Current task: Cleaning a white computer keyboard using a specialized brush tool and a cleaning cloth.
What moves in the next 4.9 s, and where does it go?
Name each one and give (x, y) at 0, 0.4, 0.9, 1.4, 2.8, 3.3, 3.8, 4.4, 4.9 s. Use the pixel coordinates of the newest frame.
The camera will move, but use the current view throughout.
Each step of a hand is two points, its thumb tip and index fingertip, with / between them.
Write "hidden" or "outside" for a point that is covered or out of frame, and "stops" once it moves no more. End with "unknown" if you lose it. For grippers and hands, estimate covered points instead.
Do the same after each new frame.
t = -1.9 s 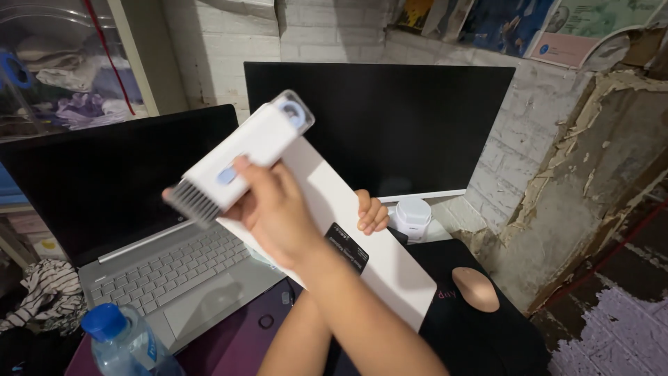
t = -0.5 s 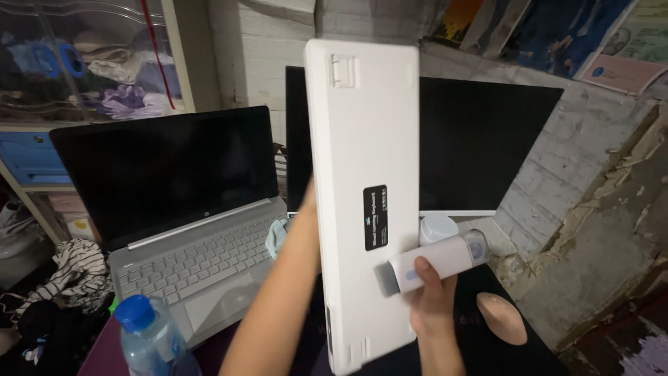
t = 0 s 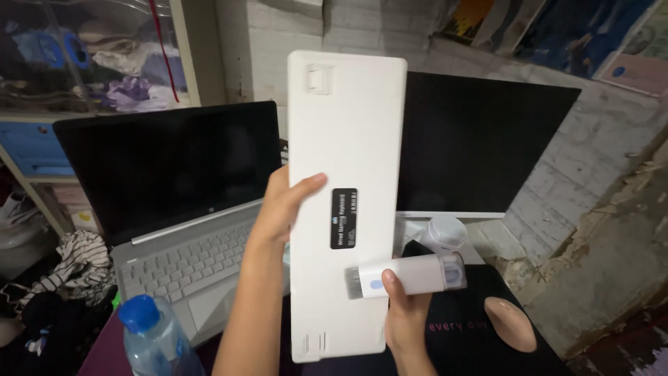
white keyboard: (342, 207) (315, 203) (327, 204) (321, 192) (227, 164) (226, 158) (217, 148) (184, 153) (198, 154)
white cleaning brush tool: (405, 277) (417, 253) (428, 303) (427, 306) (419, 291) stops
left hand: (327, 182)/(328, 173) (297, 179)/(298, 164) (310, 183)/(314, 169) (305, 180)/(310, 168) (220, 163)/(206, 148) (218, 162)/(203, 153) (210, 160)/(186, 140) (186, 169)/(159, 140) (184, 170)/(174, 162)
right hand: (385, 273)/(401, 256) (408, 259)/(407, 264) (427, 300)/(433, 313) (432, 291)/(443, 295) (390, 223)/(388, 224) (425, 219)/(424, 220) (421, 218)/(427, 203) (357, 232)/(382, 186) (329, 247)/(353, 195)

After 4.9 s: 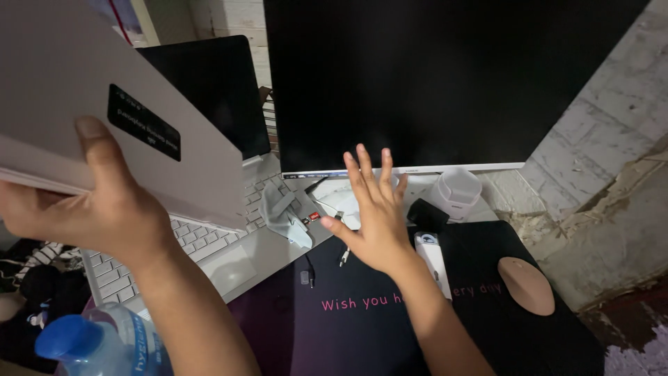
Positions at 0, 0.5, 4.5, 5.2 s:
white keyboard: (110, 110) (162, 114) (267, 101) (316, 124)
small clear spray bottle: hidden hidden (398, 189) (424, 172)
left hand: (91, 135)/(71, 123) (123, 130)/(126, 115) (242, 206)/(215, 186) (307, 141)/(296, 128)
right hand: (321, 221)/(350, 157) (468, 180)/(490, 142) (409, 187)/(407, 177) (427, 160)/(417, 159)

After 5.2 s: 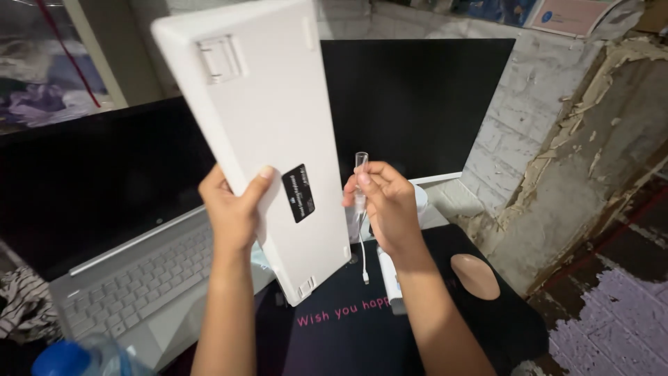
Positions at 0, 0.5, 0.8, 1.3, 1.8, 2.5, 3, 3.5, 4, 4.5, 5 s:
white keyboard: (273, 157) (298, 188) (311, 204) (313, 201) (315, 202) (320, 211) (319, 209) (314, 210) (320, 211) stops
small clear spray bottle: (361, 183) (381, 178) (379, 177) hidden hidden hidden (356, 199) (367, 168) (357, 187) (388, 218) (382, 231)
left hand: (268, 170)/(257, 161) (277, 182)/(278, 171) (291, 191)/(293, 179) (294, 192)/(295, 177) (295, 194)/(296, 178) (301, 200)/(301, 180) (298, 199)/(298, 185) (294, 195)/(297, 180) (298, 202)/(301, 181) (297, 205)/(297, 183) (297, 203)/(294, 183)
right hand: (361, 174)/(355, 174) (375, 171)/(366, 183) (376, 172)/(358, 183) (295, 255)/(296, 251) (285, 260)/(279, 258) (305, 248)/(288, 262) (355, 195)/(354, 191) (379, 167)/(375, 156) (400, 160)/(364, 167) (413, 178)/(378, 237) (416, 196)/(369, 242)

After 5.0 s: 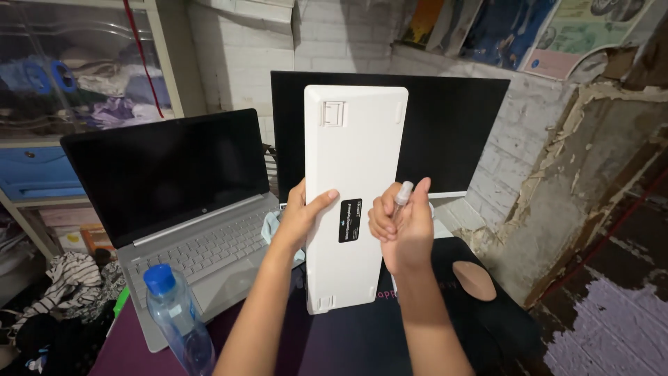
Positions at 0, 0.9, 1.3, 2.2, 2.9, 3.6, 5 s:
white keyboard: (350, 201) (351, 201) (350, 197) (347, 197) (346, 197) (330, 192) (242, 131)
small clear spray bottle: (400, 203) hidden hidden hidden hidden hidden (354, 255)
left hand: (335, 190)/(331, 178) (333, 193)/(333, 178) (331, 193)/(332, 179) (329, 188)/(329, 174) (316, 177)/(328, 170) (312, 165)/(314, 162) (209, 116)/(210, 106)
right hand: (424, 179)/(391, 210) (391, 202)/(384, 233) (346, 206)/(347, 232) (396, 204)/(387, 235) (338, 280)/(346, 302) (382, 277)/(382, 304) (350, 257)/(353, 247)

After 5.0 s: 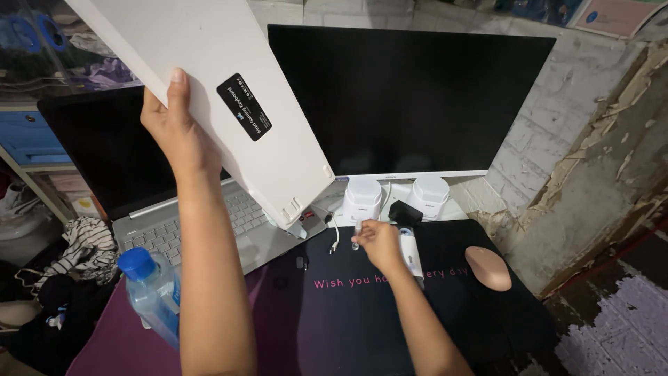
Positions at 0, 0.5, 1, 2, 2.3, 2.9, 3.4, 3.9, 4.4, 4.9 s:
white keyboard: (221, 94) (195, 71) (143, 70) (291, 134) (298, 149) (321, 146) (330, 162) (325, 164) (329, 160) (323, 161)
light blue cleaning cloth: (286, 223) (286, 223) (265, 206) (326, 114) (288, 136) (278, 127) (292, 13) (250, 95) (237, 89) (279, 24)
left hand: (178, 74)/(181, 62) (143, 51)/(148, 43) (96, 48)/(87, 37) (258, 128)/(262, 111) (264, 141)/(272, 127) (289, 144)/(296, 127) (301, 149)/(308, 135) (304, 153)/(300, 129) (274, 133)/(295, 128) (273, 129)/(295, 130)
right hand: (353, 238)/(357, 228) (352, 205)/(357, 193) (263, 230)/(274, 220) (311, 163)/(317, 160) (287, 167)/(285, 170) (300, 151)/(289, 137) (341, 40)/(329, 25) (285, 123)/(273, 111) (279, 117)/(264, 108) (331, 56)/(305, 30)

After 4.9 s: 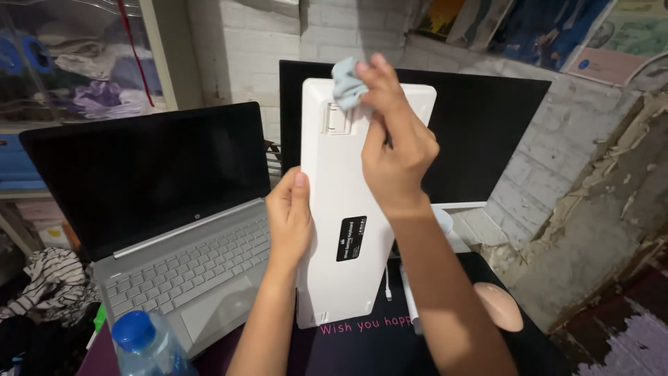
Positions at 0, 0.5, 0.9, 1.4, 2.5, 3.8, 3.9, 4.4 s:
light blue cleaning cloth: (352, 86) (408, 122) (345, 138) (362, 130) (403, 169) (403, 195) (401, 167) (370, 241)
left hand: (302, 174)/(322, 173) (298, 171)/(316, 181) (299, 168)/(309, 189) (298, 172)/(313, 189) (296, 168)/(317, 181) (312, 171)/(322, 170) stops
right hand: (377, 106)/(355, 82) (422, 131)/(417, 105) (340, 153)/(328, 128) (370, 149)/(358, 127) (391, 180)/(395, 160) (406, 215)/(405, 188) (405, 185)/(399, 158) (380, 250)/(359, 236)

